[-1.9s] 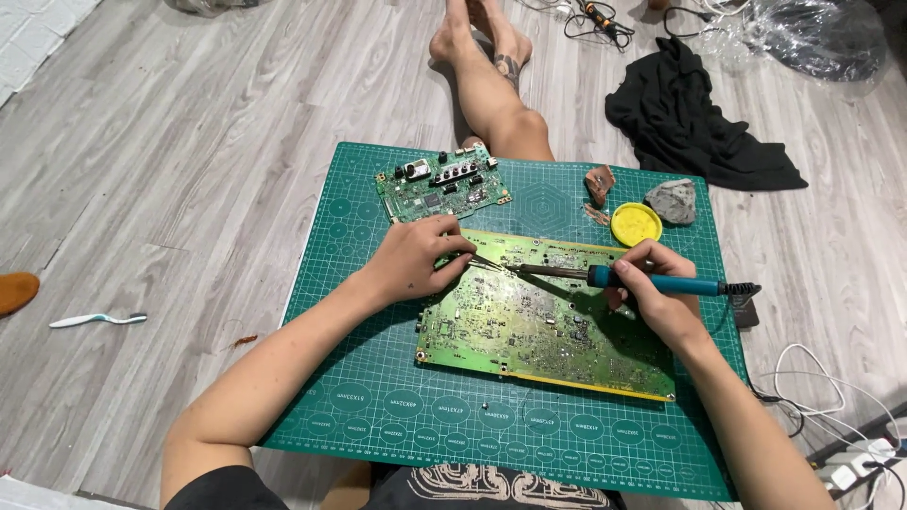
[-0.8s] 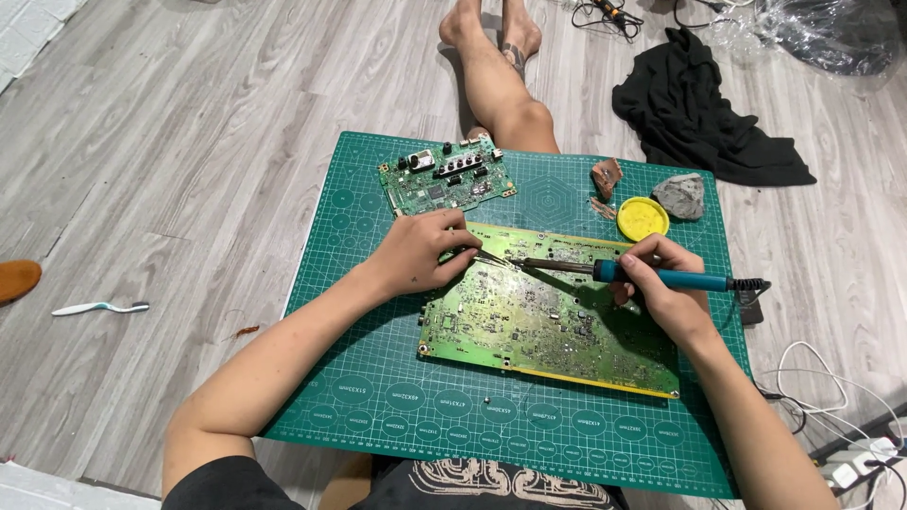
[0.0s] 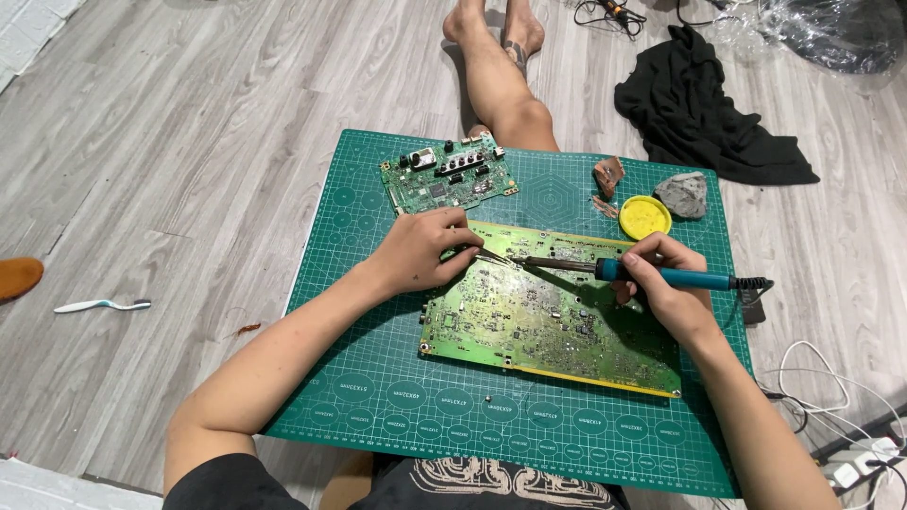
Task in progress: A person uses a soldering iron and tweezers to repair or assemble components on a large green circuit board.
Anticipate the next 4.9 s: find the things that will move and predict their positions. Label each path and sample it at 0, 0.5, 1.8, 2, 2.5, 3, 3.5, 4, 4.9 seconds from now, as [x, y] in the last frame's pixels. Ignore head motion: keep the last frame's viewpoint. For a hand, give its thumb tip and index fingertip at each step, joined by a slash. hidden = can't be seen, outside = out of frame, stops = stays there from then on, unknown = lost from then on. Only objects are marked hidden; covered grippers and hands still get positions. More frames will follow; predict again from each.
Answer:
metal tweezers: [482, 251] [482, 251] [482, 247] [476, 235] [476, 234] [474, 226] [363, 161] [384, 156] [469, 212]
left hand: [475, 246]/[472, 246] [475, 247]/[472, 247] [475, 241]/[472, 240] [470, 235]/[467, 235] [469, 233]/[466, 233] [468, 225]/[464, 226] [354, 159]/[382, 160] [420, 174]/[396, 154] [461, 212]/[478, 204]
right hand: [626, 255]/[620, 262] [626, 256]/[621, 261] [626, 255]/[621, 264] [624, 257]/[618, 263] [622, 260]/[617, 270] [622, 259]/[617, 269] [623, 259]/[616, 266] [624, 259]/[617, 266] [644, 254]/[616, 265]

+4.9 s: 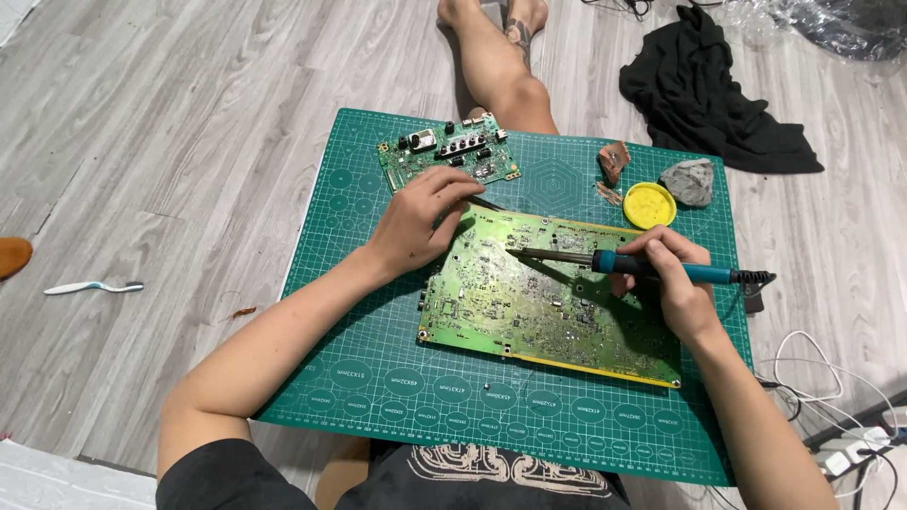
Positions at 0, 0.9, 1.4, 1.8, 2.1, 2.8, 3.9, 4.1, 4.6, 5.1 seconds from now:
teal-handled soldering iron: [628, 265] [631, 266] [631, 264] [629, 260] [628, 259] [629, 262] [638, 258] [641, 250] [643, 257] [636, 260]
metal tweezers: [471, 198] [467, 187] [475, 195] [475, 205] [474, 204] [475, 209] [482, 213] stops
left hand: [462, 198]/[481, 190] [465, 199]/[481, 171] [468, 202]/[481, 189] [472, 211]/[480, 200] [472, 212]/[480, 201] [472, 214]/[480, 205] [473, 214]/[484, 208] [474, 216]/[481, 213] stops
right hand: [650, 244]/[620, 255] [652, 241]/[621, 254] [651, 239]/[618, 253] [652, 239]/[620, 248] [650, 239]/[621, 248] [650, 242]/[623, 252] [665, 231]/[633, 245] [664, 232]/[636, 239] [638, 241]/[636, 246] [631, 243]/[632, 247]

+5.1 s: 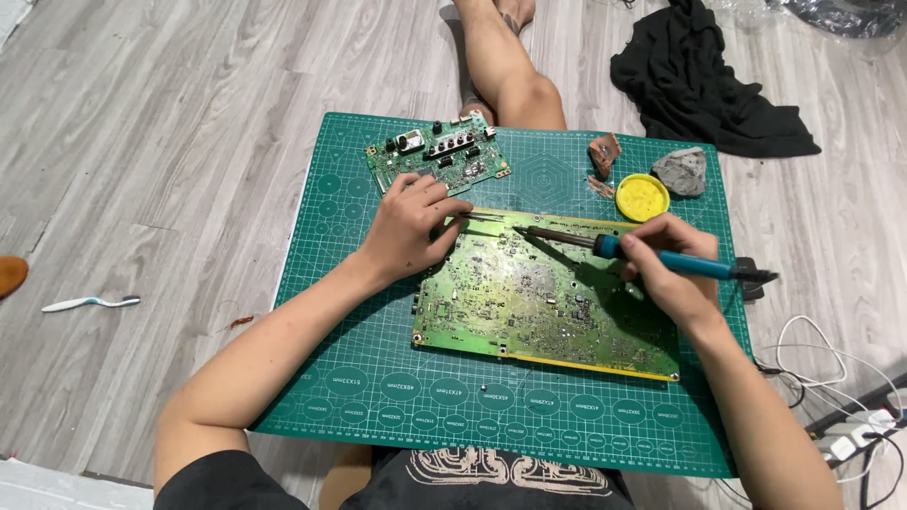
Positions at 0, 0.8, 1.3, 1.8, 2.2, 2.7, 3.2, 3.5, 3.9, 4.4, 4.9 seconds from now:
teal-handled soldering iron: [631, 252] [637, 252] [647, 251] [641, 252] [641, 253] [640, 255] [645, 256] [645, 255] [648, 253] [649, 254] [630, 259]
right hand: [625, 235]/[626, 239] [634, 234]/[632, 239] [646, 232]/[643, 243] [636, 241]/[643, 246] [636, 242]/[640, 246] [637, 237]/[633, 249] [644, 238]/[639, 243] [643, 240]/[641, 242] [643, 241]/[645, 244] [643, 239]/[646, 244] [621, 243]/[620, 249]

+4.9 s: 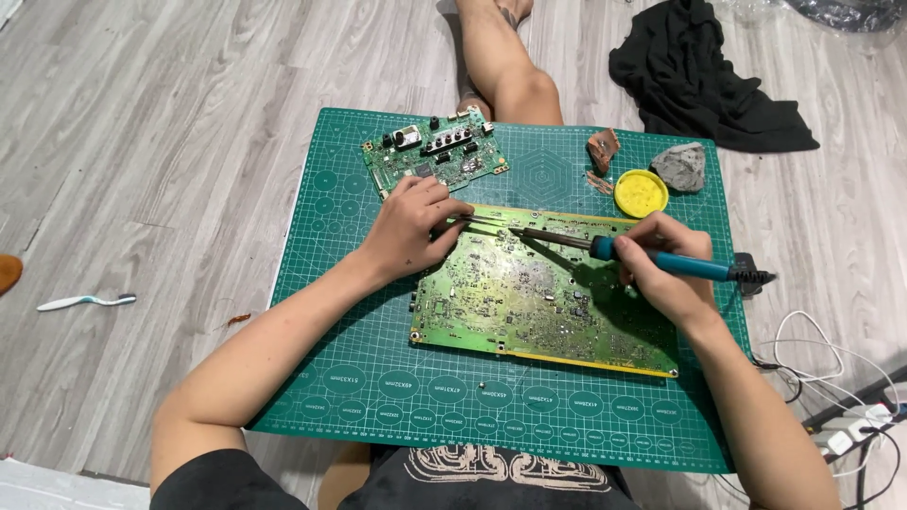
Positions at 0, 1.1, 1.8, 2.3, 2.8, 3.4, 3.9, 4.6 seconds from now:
teal-handled soldering iron: [628, 254] [651, 250] [651, 250] [636, 261] [628, 263] stops
right hand: [619, 238]/[618, 244] [652, 231]/[640, 281] [647, 229]/[639, 276] [630, 240]/[639, 285] [616, 242]/[628, 284] [617, 243]/[627, 283] [628, 239]/[638, 280] [617, 241]/[627, 275]

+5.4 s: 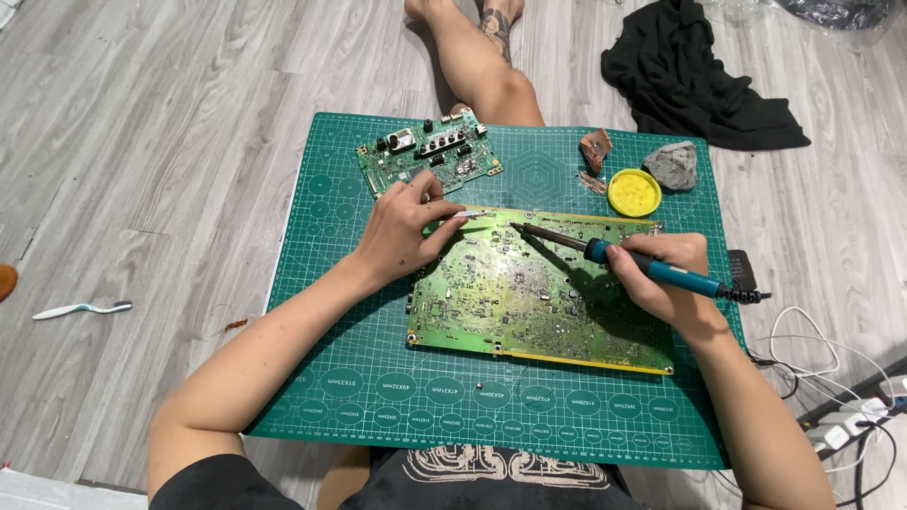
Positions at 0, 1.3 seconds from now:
metal tweezers: [463, 214] [439, 192]
left hand: [462, 218]/[461, 212] [434, 196]/[441, 189]
right hand: [612, 237]/[620, 273] [610, 250]/[612, 248]

